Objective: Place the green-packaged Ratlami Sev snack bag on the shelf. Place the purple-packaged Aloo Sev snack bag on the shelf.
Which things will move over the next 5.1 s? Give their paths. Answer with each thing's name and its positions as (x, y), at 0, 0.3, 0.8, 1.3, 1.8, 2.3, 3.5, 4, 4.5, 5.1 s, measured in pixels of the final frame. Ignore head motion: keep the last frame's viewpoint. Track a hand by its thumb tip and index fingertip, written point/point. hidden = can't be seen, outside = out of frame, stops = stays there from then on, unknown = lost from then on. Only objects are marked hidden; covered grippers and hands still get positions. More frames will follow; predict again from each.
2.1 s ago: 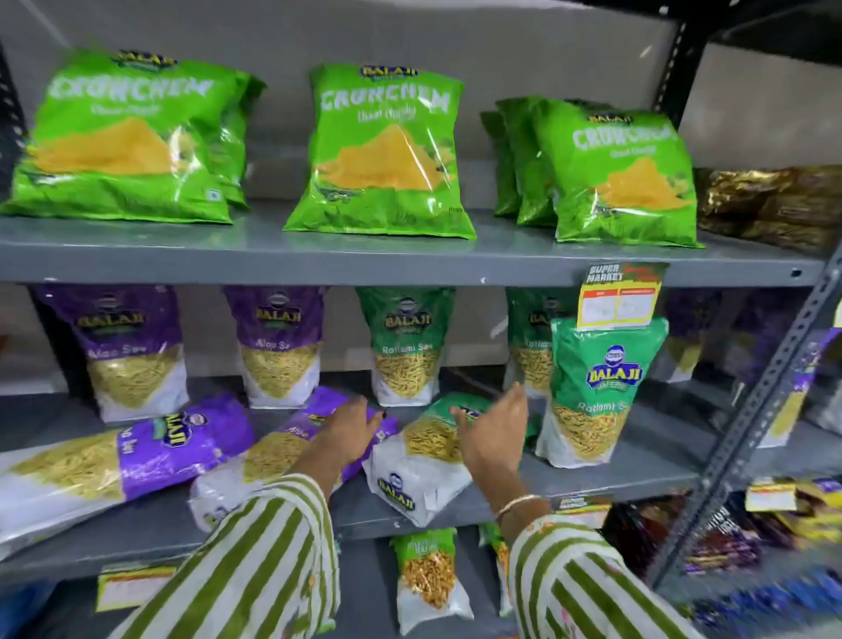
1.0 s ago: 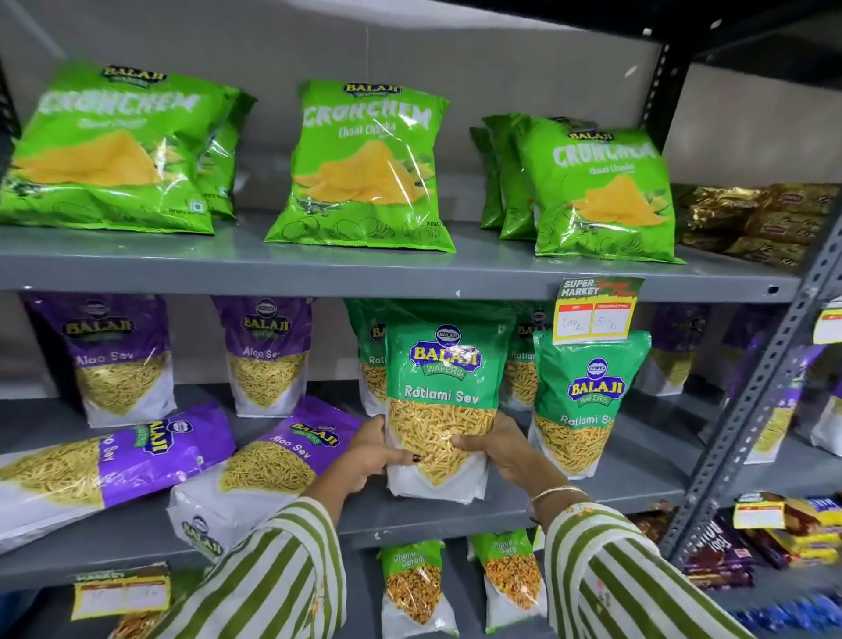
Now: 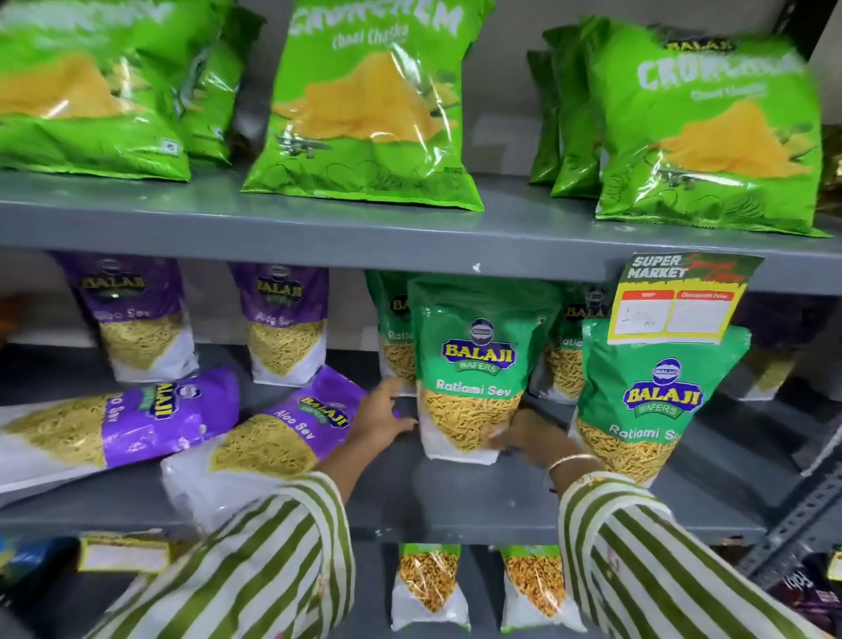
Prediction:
purple Aloo Sev bag: (267, 445) (274, 455) (247, 468) (300, 386) (314, 370) (313, 363) stops
purple Aloo Sev bag: (99, 432) (99, 432) (99, 432) (99, 432) (99, 432) (99, 432) (84, 436) (116, 365) (147, 353) (153, 355)
left hand: (405, 423)/(390, 392) (249, 399)/(229, 392) (227, 468)/(203, 481) (267, 448)/(275, 418) (288, 425)/(277, 393) (266, 421)/(257, 383) (35, 452)/(21, 447) (61, 434)/(82, 403) (109, 413)/(113, 385) (106, 446)/(108, 416)
right hand: (484, 446)/(493, 435) (378, 451)/(402, 486) (255, 485)/(263, 491) (307, 451)/(332, 406) (322, 427)/(352, 377) (325, 444)/(336, 416) (78, 455)/(85, 455) (103, 418)/(155, 368) (134, 399)/(182, 352) (128, 442)/(186, 397)

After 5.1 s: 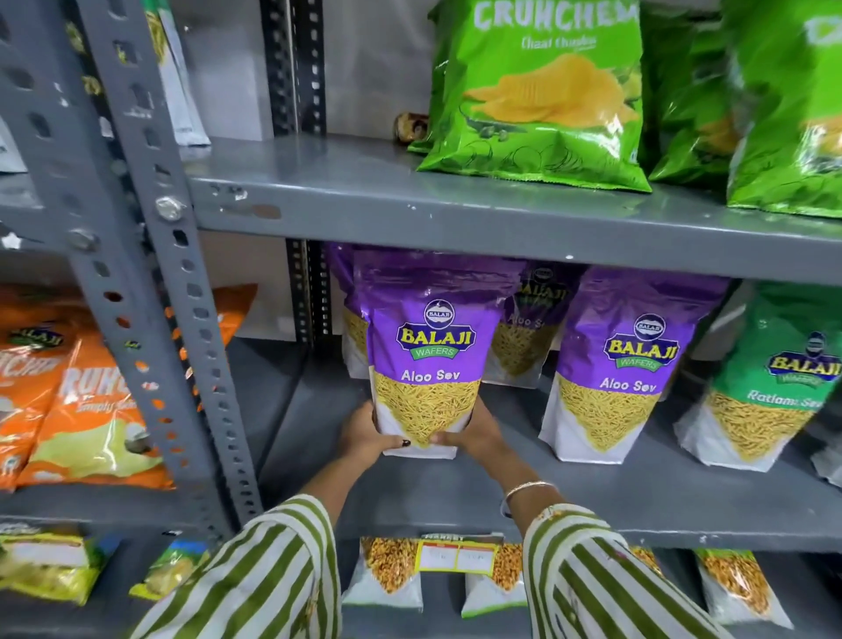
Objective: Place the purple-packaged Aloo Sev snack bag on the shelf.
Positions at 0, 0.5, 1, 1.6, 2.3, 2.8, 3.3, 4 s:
purple Aloo Sev bag: (621, 366) (621, 366) (621, 366) (609, 365) (566, 393) (565, 398) (558, 390) (566, 394)
purple Aloo Sev bag: (428, 356) (376, 375) (373, 381) (353, 381) stops
left hand: (404, 447)/(383, 415) (347, 476)/(326, 439) (369, 453)/(309, 396) (581, 437)/(545, 399) (533, 461)/(495, 426) (535, 473)/(496, 435) (526, 477)/(498, 435) (553, 479)/(493, 413)
right hand: (430, 444)/(454, 398) (375, 470)/(408, 422) (442, 471)/(485, 433) (621, 445)/(629, 412) (598, 387)/(612, 358) (592, 293)/(607, 280) (571, 477)/(581, 431) (595, 474)/(623, 427)

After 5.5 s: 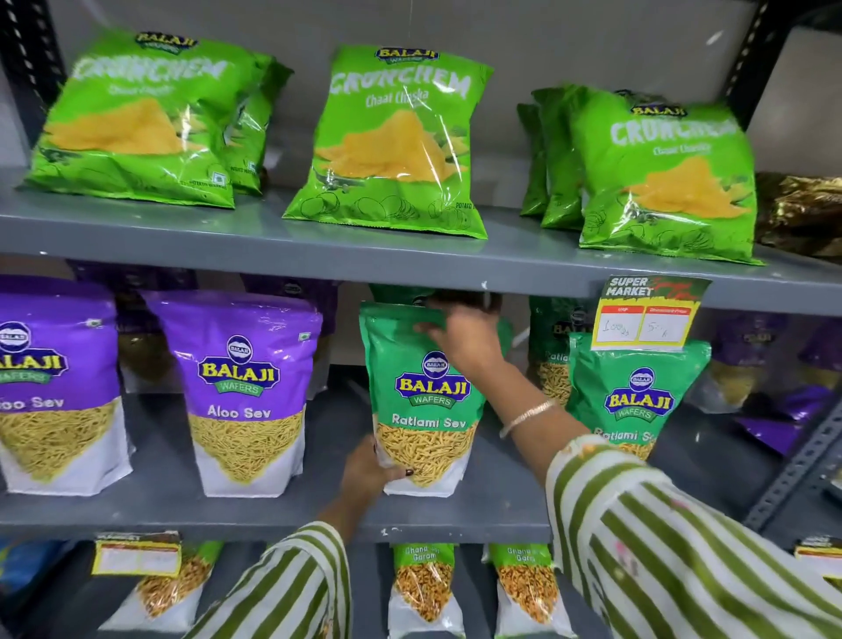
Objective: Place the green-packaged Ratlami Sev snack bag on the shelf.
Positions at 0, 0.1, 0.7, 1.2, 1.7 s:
right hand: (419, 323)/(432, 306) (419, 314)/(419, 308) (438, 481)/(465, 444) (439, 478)/(468, 442) (443, 481)/(470, 439)

